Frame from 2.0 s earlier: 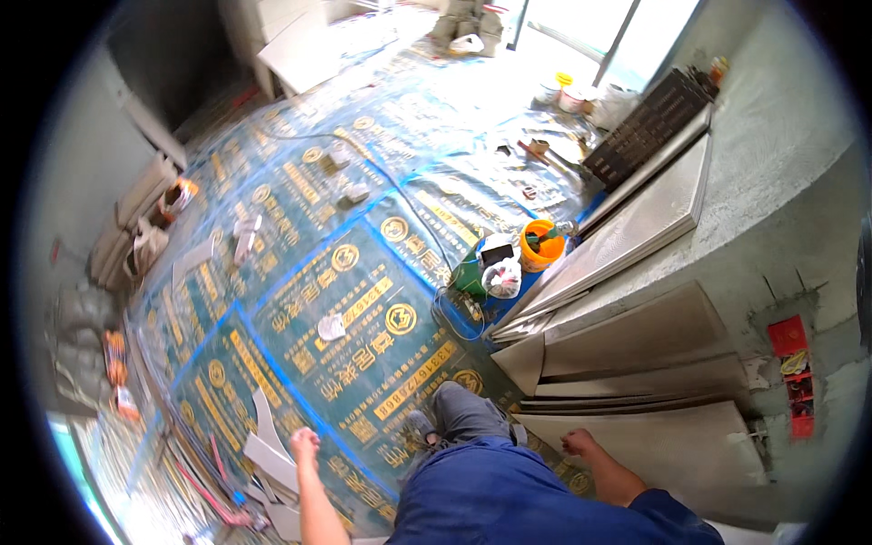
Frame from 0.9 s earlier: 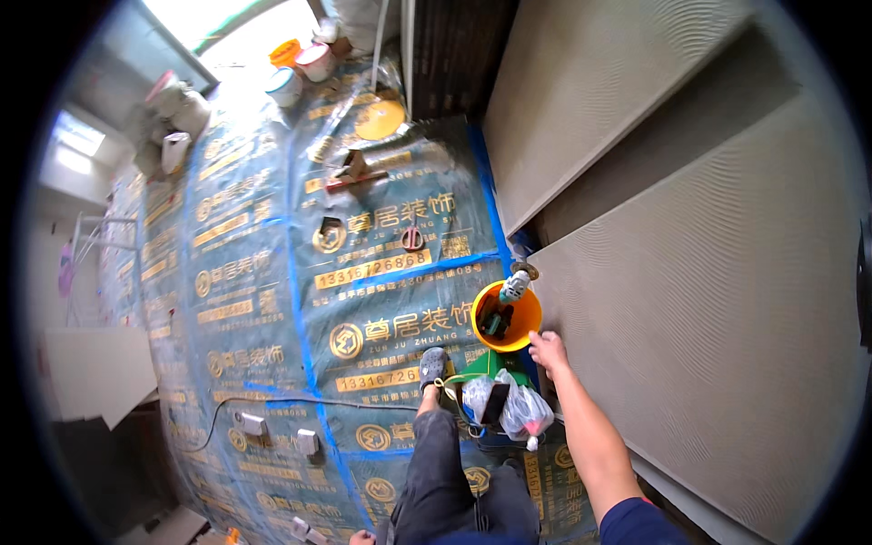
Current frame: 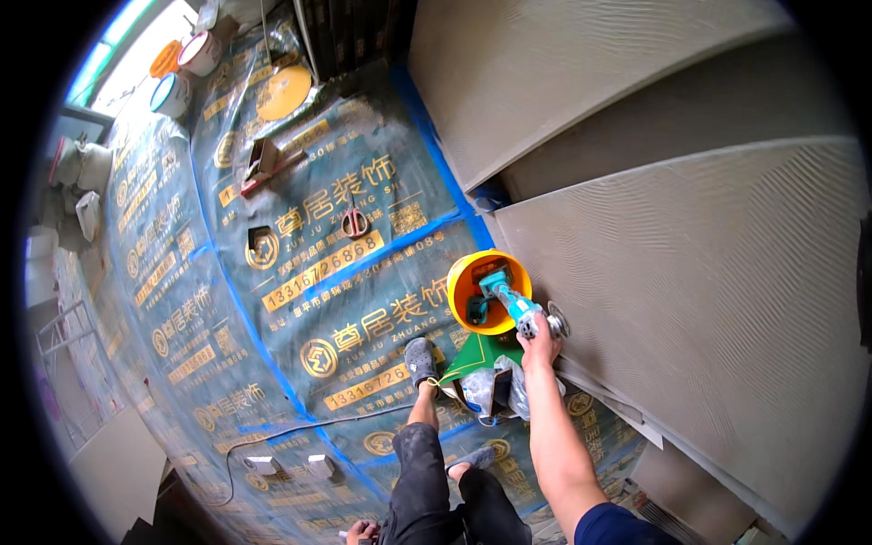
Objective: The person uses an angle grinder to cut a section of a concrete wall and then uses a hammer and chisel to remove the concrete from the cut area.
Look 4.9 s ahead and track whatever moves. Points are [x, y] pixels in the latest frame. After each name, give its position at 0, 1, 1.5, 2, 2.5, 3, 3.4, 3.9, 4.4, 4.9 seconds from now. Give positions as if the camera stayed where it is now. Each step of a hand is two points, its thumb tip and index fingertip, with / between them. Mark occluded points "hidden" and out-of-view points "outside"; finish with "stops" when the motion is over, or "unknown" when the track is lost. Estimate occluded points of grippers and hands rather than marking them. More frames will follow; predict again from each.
teal cordless angle grinder: [512, 301] outside [705, 499] [750, 462] [759, 383] [774, 343] [781, 319] [779, 291] [792, 274] [804, 251]
left hand: [373, 525]/[374, 522] outside [678, 527]/[682, 519] [733, 400]/[729, 393] [732, 320]/[724, 316] [790, 253]/[786, 249] [769, 246]/[765, 245] [796, 215]/[794, 215] [793, 210]/[792, 210] [798, 190]/[797, 191]
right hand: [536, 314]/[546, 317] outside [674, 503]/[666, 497] [737, 465]/[732, 465] [749, 384]/[745, 389] [762, 344]/[757, 349] [775, 315]/[771, 321] [776, 290]/[773, 295] [792, 272]/[789, 279] [804, 250]/[802, 254]

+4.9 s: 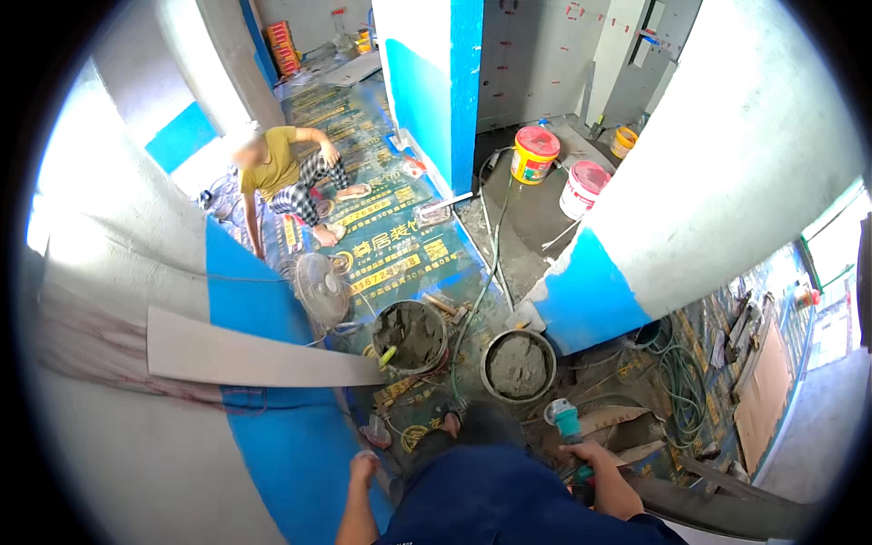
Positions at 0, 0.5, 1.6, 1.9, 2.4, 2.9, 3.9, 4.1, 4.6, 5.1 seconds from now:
teal cordless angle grinder: [568, 428] [552, 376] [528, 248] [507, 239] [495, 276] [494, 288] [522, 274] [519, 273] [510, 276] [504, 284]
pale green hose: [493, 266] [493, 266] [493, 266] [493, 266] [506, 284] [488, 296] stops
left hand: [375, 453]/[379, 452] [375, 379]/[377, 384] [471, 173]/[471, 177] [484, 208]/[485, 212] [503, 274]/[508, 279] [482, 282]/[489, 290] [519, 266]/[520, 267] [520, 263]/[522, 267] [509, 265]/[514, 273] [493, 265]/[505, 278]
right hand: [565, 445]/[575, 453] [550, 391]/[554, 402] [512, 238]/[512, 259] [501, 229]/[492, 235] [493, 277]/[483, 264] [492, 286]/[483, 277] [512, 264]/[508, 263] [517, 266]/[515, 262] [507, 269]/[508, 264] [502, 279]/[502, 274]

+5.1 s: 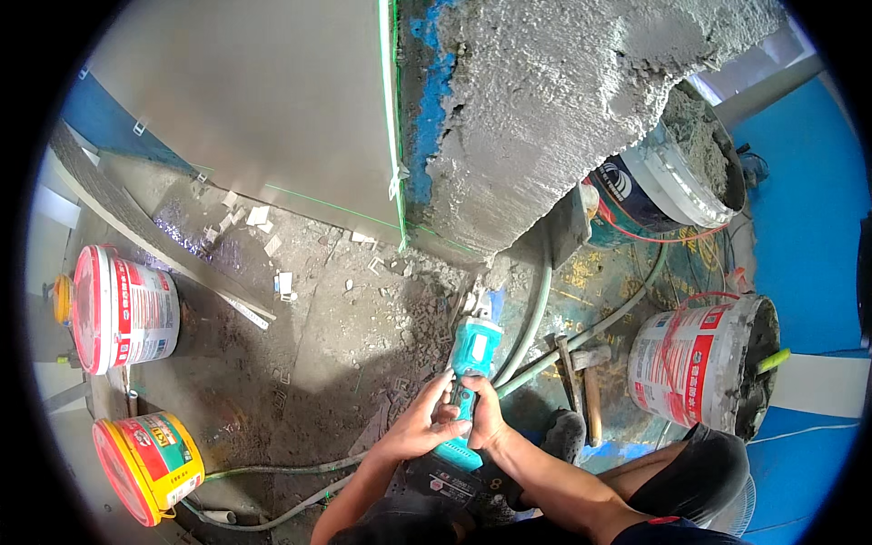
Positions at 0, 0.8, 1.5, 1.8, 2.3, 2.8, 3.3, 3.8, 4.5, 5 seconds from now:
teal cordless angle grinder: [473, 365] [478, 354] stops
left hand: [466, 427]/[450, 377] [464, 421]/[455, 365] stops
right hand: [466, 379]/[452, 389] [472, 367]/[458, 378] [476, 365]/[457, 376] stops

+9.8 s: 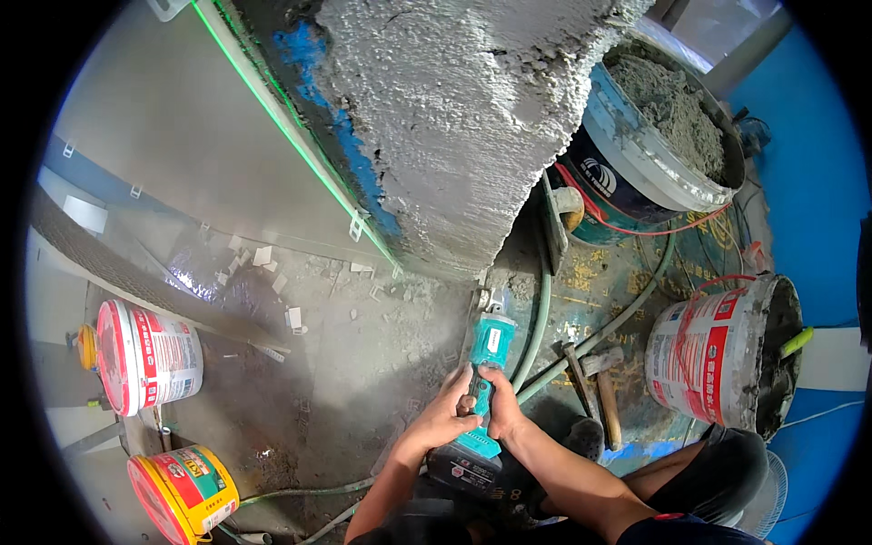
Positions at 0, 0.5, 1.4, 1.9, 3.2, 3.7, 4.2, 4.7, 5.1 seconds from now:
teal cordless angle grinder: [490, 356] [493, 358] [493, 354] [493, 354] [492, 353] [492, 355] [486, 369] [453, 392] [458, 387]
left hand: [478, 421]/[467, 364] [486, 417]/[472, 361] [484, 417]/[471, 364] [481, 418]/[471, 363] [480, 417]/[469, 362] [480, 422]/[469, 366] [469, 441]/[460, 380] [451, 465]/[430, 407] [454, 461]/[435, 403]
right hand: [481, 368]/[468, 375] [490, 368]/[474, 375] [488, 367]/[473, 374] [486, 367]/[471, 373] [485, 364]/[470, 369] [485, 368]/[468, 376] [477, 384]/[461, 389] [452, 407]/[435, 414] [458, 403]/[442, 406]

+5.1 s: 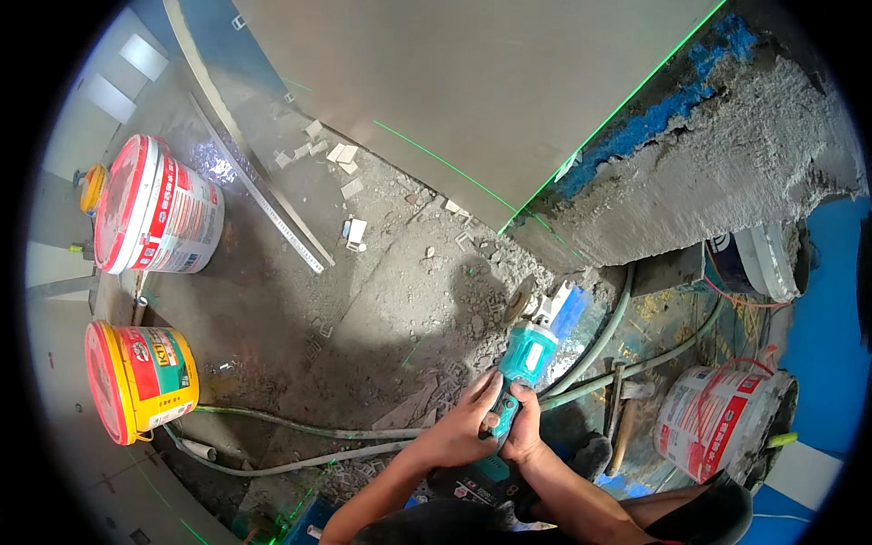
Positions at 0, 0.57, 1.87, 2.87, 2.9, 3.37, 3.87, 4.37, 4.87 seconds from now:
teal cordless angle grinder: [523, 367] [543, 363] [509, 387] [612, 365] stops
left hand: [494, 441]/[494, 375] [515, 432]/[520, 365] [502, 381]/[514, 377] [614, 350]/[606, 342] [615, 349]/[608, 342] [632, 353]/[622, 343] [628, 347]/[620, 339] [619, 345]/[614, 339] [616, 348]/[609, 343]
right hand: [516, 383]/[493, 380] [540, 378]/[514, 376] [534, 445]/[529, 395] [612, 405]/[634, 382] [613, 403]/[636, 381] [615, 399]/[638, 382] [618, 395]/[639, 375] [617, 389]/[640, 370] [627, 389]/[638, 373]

